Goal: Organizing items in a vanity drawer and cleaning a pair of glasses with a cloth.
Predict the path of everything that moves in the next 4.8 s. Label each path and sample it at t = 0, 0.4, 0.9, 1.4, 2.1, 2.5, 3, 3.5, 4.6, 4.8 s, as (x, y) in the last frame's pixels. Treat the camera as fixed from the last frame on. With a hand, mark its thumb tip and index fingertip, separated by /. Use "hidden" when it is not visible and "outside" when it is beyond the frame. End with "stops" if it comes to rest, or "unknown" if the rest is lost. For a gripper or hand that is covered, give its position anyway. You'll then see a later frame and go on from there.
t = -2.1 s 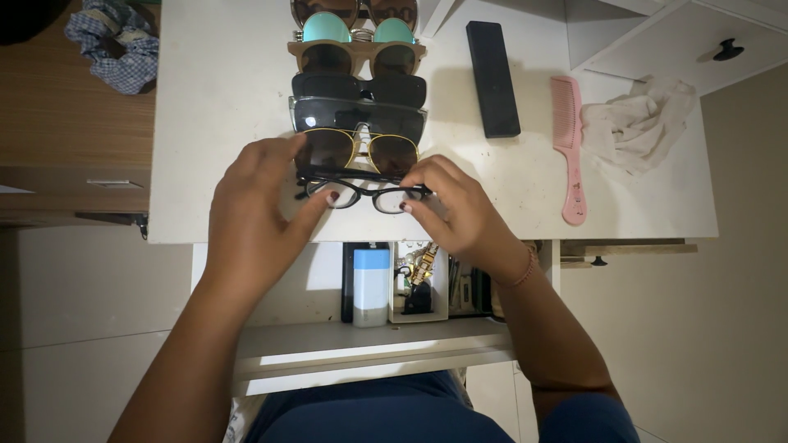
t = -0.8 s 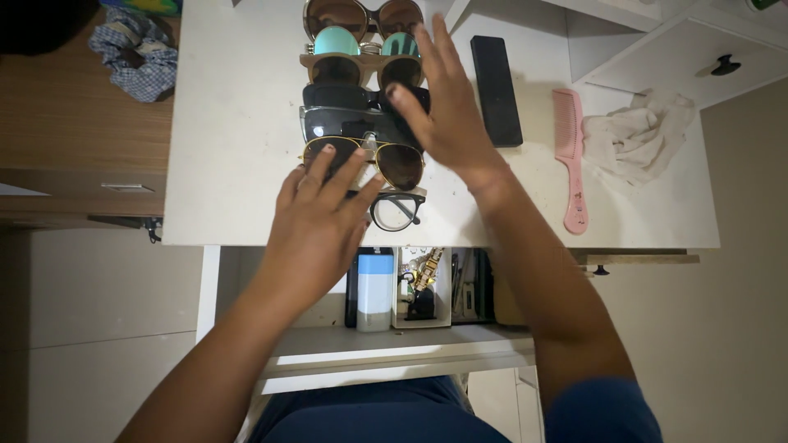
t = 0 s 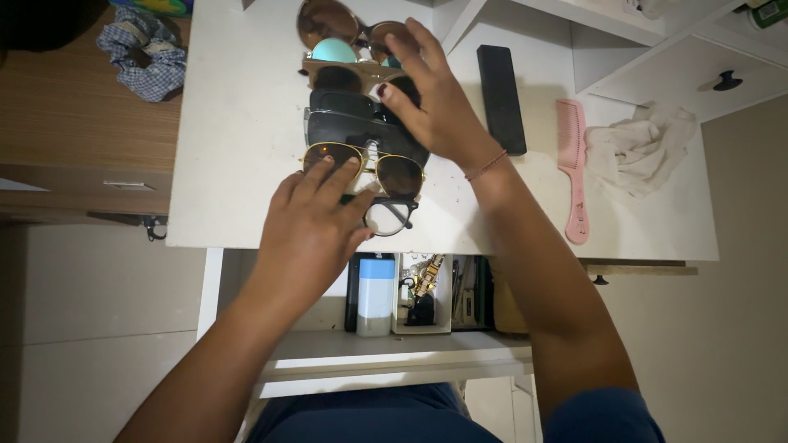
black-framed clear eyeglasses: (362, 212) (331, 215) (288, 213) (284, 215) (288, 202) (285, 208) stops
gold aviator sunglasses: (364, 170) (333, 172) (290, 169) (288, 168) (292, 160) (289, 167) stops
dark shield sunglasses: (366, 133) (333, 136) (288, 130) (296, 130) stops
black sunglasses: (367, 107) (333, 107) (290, 101) (301, 102) stops
tan-framed sunglasses: (366, 78) (320, 78) (272, 69) (286, 73) stops
teal mirrored sunglasses: (363, 55) (317, 58) (278, 49) stops
large brown sunglasses: (358, 31) (312, 33) (272, 26) stops
blue and white power bank: (376, 295) (376, 295) (376, 295) (376, 295) (376, 295) (376, 295) (383, 298) (385, 316) stops
left hand: (367, 235)/(369, 191) (336, 241)/(336, 196) (289, 236)/(290, 191) (291, 239)/(277, 172) (311, 241)/(294, 178) (355, 260)/(346, 214) (366, 267)/(360, 225) (427, 288)/(430, 239) (438, 278)/(449, 245) (436, 278)/(444, 245)
right hand: (387, 93)/(391, 39) (343, 99)/(347, 36) (298, 92)/(305, 25) (361, 128)/(379, 45) (394, 295)/(387, 288) (378, 310)/(361, 258) (383, 314)/(361, 258) (387, 319)/(375, 292) (393, 306)/(392, 295) (401, 321)/(398, 302)

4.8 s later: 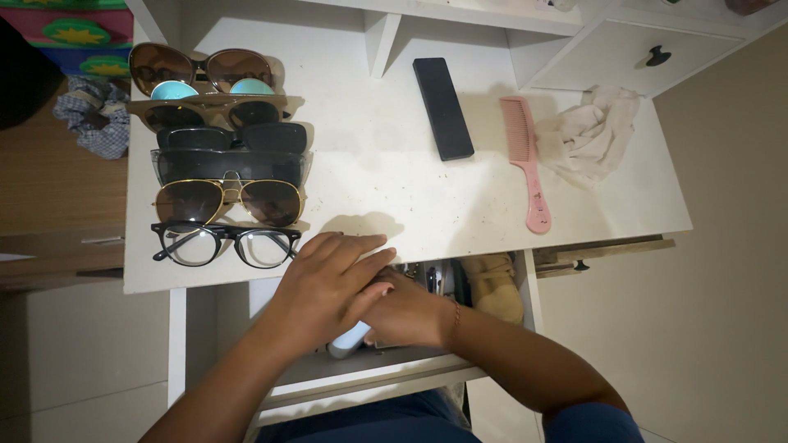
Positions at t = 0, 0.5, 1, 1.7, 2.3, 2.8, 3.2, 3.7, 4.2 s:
blue and white power bank: (352, 333) (361, 338) (377, 279) (345, 236) (358, 243) (373, 169) (340, 98) (320, 85) (321, 84)
left hand: (385, 288)/(388, 255) (372, 290)/(371, 245) (361, 295)/(360, 232) (330, 246)/(322, 217) (355, 264)/(346, 227) (332, 247)/(292, 179) (312, 237)/(257, 171) stops
right hand: (374, 336)/(369, 317) (377, 353)/(372, 322) (395, 280)/(385, 273) (404, 251)/(409, 185) (380, 265)/(378, 210) (386, 205)/(390, 152) (358, 127)/(362, 72) (341, 117)/(342, 61) (351, 136)/(349, 90)

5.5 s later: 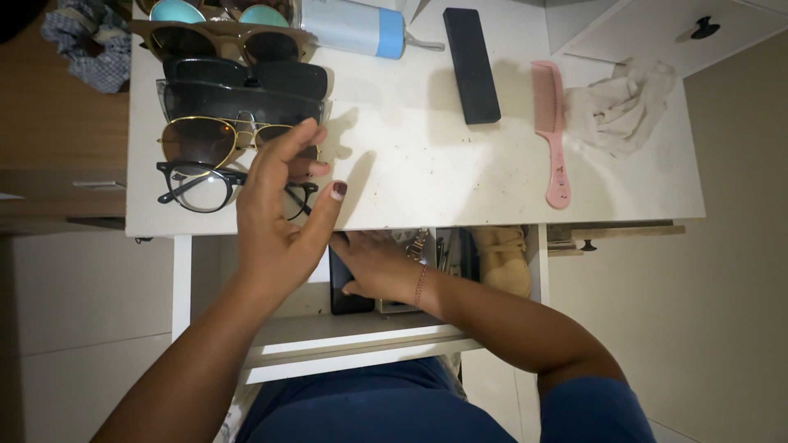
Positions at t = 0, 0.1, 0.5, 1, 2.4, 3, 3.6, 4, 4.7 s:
flat black power bank: (348, 278) (349, 278) (349, 279) (351, 281) (350, 280) (354, 288) (418, 145) (403, 92) (386, 88)
left hand: (336, 186)/(310, 123) (336, 186)/(310, 123) (341, 189)/(325, 131) (346, 193)/(332, 134) (349, 198)/(335, 137) (348, 198)/(335, 140) (337, 191)/(323, 128) (350, 202)/(334, 135) (353, 208)/(338, 141)
right hand: (348, 295)/(327, 230) (348, 292)/(326, 228) (339, 288)/(326, 242) (338, 284)/(326, 242) (345, 277)/(332, 234) (364, 295)/(348, 274) (467, 137)/(456, 113) (446, 87)/(442, 80) (406, 137)/(429, 70)

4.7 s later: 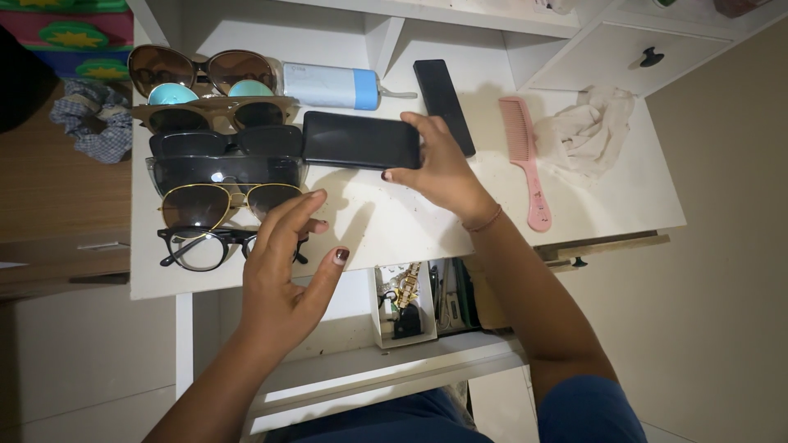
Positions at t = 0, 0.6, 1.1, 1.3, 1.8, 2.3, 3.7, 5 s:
left hand: (339, 252)/(319, 195) (337, 251)/(319, 194) (339, 255)/(321, 198) (338, 256)/(321, 200) (334, 252)/(318, 199) (334, 251)/(318, 198) (367, 286)/(359, 268) (367, 289)/(366, 265)
right hand: (386, 178)/(401, 118) (380, 178)/(396, 117) (391, 190)/(409, 125) (391, 220)/(400, 163) (360, 336)/(340, 318) (361, 343)/(358, 336) (376, 329)/(370, 293) (440, 310)/(440, 305)

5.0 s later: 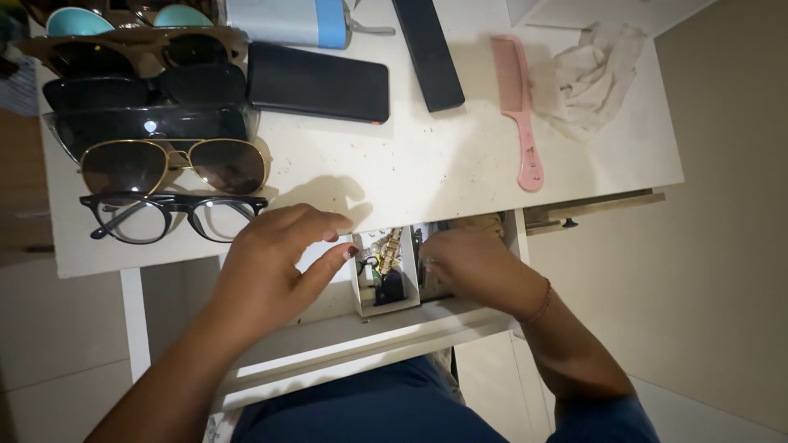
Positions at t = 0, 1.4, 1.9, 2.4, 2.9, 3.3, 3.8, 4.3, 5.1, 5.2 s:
white box of watches and jewelry: (385, 269) (384, 267) (395, 271) (403, 291) (425, 338) (437, 319) (435, 236) (389, 215) (388, 222) (388, 224)
left hand: (349, 252)/(347, 226) (354, 299)/(358, 296) (368, 299)/(369, 293) (378, 327)/(387, 324) (376, 361)/(407, 329) (369, 315)/(396, 242) (370, 279)/(374, 204) (359, 282)/(329, 197) (353, 290)/(323, 195) (354, 292)/(327, 193)
right hand: (431, 271)/(431, 266) (415, 298)/(428, 301) (427, 313)/(429, 305) (447, 335)/(444, 328) (497, 422)/(492, 409) (516, 410)/(507, 393) (481, 343)/(475, 330) (435, 315)/(431, 303) (417, 114)/(453, 52) (422, 109)/(455, 50)

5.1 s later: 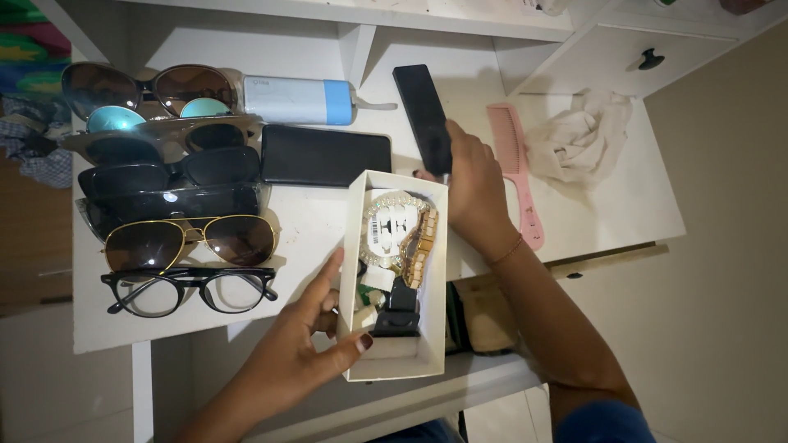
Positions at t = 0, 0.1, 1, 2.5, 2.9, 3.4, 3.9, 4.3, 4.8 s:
white box of watches and jewelry: (395, 274) (396, 277) (399, 276) (401, 273) (400, 272) (397, 268) (393, 258) (432, 219) (457, 144)
long slim black case: (425, 118) (424, 118) (452, 140) (463, 111) (478, 82) (490, 85) stops
left hand: (363, 340)/(334, 249) (363, 342)/(338, 247) (366, 339)/(346, 245) (367, 337)/(347, 245) (367, 336)/(344, 244) (368, 332)/(340, 245) (374, 331)/(338, 242) (381, 336)/(345, 244) (382, 334)/(357, 245)
right hand: (419, 174)/(449, 122) (424, 169)/(451, 120) (472, 188)/(483, 156) (447, 162)/(466, 130) (457, 120)/(478, 99) (460, 216)/(453, 187) (434, 315)/(429, 258) (481, 271)/(475, 227) (502, 174)/(491, 151)

